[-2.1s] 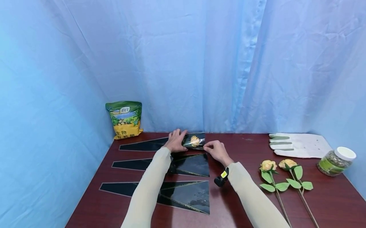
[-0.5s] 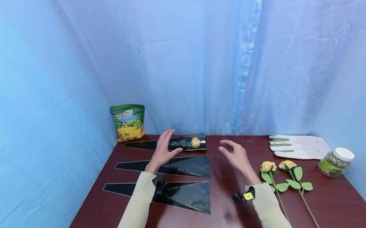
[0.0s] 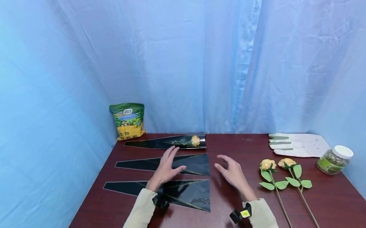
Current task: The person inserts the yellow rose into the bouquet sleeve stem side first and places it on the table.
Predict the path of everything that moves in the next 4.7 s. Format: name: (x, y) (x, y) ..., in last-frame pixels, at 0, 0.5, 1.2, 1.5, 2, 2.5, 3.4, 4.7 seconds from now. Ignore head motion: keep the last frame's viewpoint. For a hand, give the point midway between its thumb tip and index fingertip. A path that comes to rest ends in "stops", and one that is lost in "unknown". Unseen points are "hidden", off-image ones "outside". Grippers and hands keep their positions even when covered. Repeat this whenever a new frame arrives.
black tapered bouquet sleeve: (173, 165) (173, 165) (173, 165) (173, 165) (169, 162) (168, 162) (167, 162) (165, 163)
left hand: (185, 156) (196, 170) (197, 174) (198, 174) (199, 160) (201, 157) (197, 161) (198, 162)
right hand: (218, 159) (213, 166) (210, 165) (208, 163) (208, 157) (204, 156) (202, 158) (204, 155)

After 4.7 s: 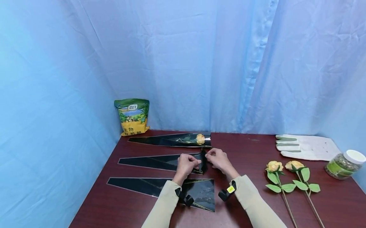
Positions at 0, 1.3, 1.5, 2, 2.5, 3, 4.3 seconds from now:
right hand: (209, 155) (215, 157) (214, 155) (212, 152) (227, 149) (259, 156) (289, 201)

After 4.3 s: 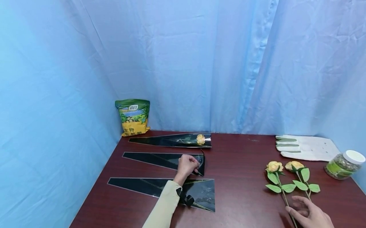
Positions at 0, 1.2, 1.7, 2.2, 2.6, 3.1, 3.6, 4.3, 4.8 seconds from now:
yellow rose with leafy stem: (281, 187) (281, 187) (281, 184) (284, 179) (285, 173) (285, 164) (282, 158) (275, 154) (269, 155)

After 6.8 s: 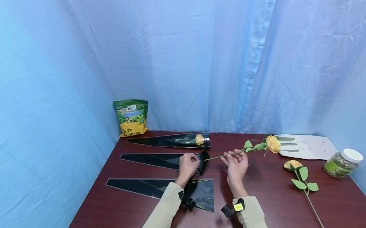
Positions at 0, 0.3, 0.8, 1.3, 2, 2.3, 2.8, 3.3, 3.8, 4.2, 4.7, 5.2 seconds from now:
yellow rose with leafy stem: (240, 152) (239, 153) (234, 153) (226, 153) (220, 154) (221, 154) (219, 154) (219, 154) (214, 156) (211, 156) stops
left hand: (202, 160) (204, 158) (208, 158) (209, 157) (209, 157) (208, 156) (210, 156) stops
right hand: (233, 152) (232, 152) (228, 152) (225, 151) (221, 152) (221, 153) (219, 153) (224, 152) (220, 154) (218, 156) (218, 156) (221, 154)

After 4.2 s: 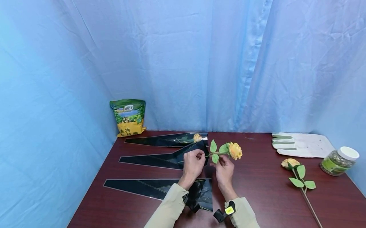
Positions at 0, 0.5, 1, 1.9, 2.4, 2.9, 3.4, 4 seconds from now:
left hand: (207, 154) (207, 152) (207, 153) (208, 152) (210, 151) (211, 151) (213, 152) (215, 153)
right hand: (217, 155) (216, 155) (219, 153) (218, 153) (216, 153) (219, 152) (225, 151) (224, 150)

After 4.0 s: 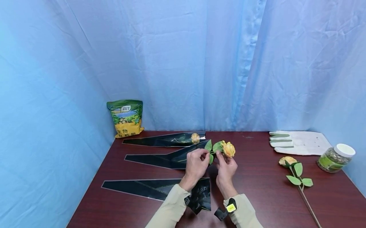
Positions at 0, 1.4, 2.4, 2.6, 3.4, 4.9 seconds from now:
yellow rose with leafy stem: (210, 153) (213, 157) (210, 155) (210, 155) (208, 159) (207, 161)
left hand: (212, 152) (209, 159) (207, 156) (207, 155) (208, 157) (210, 158)
right hand: (221, 150) (230, 152) (230, 149) (233, 147) (239, 152) (235, 157)

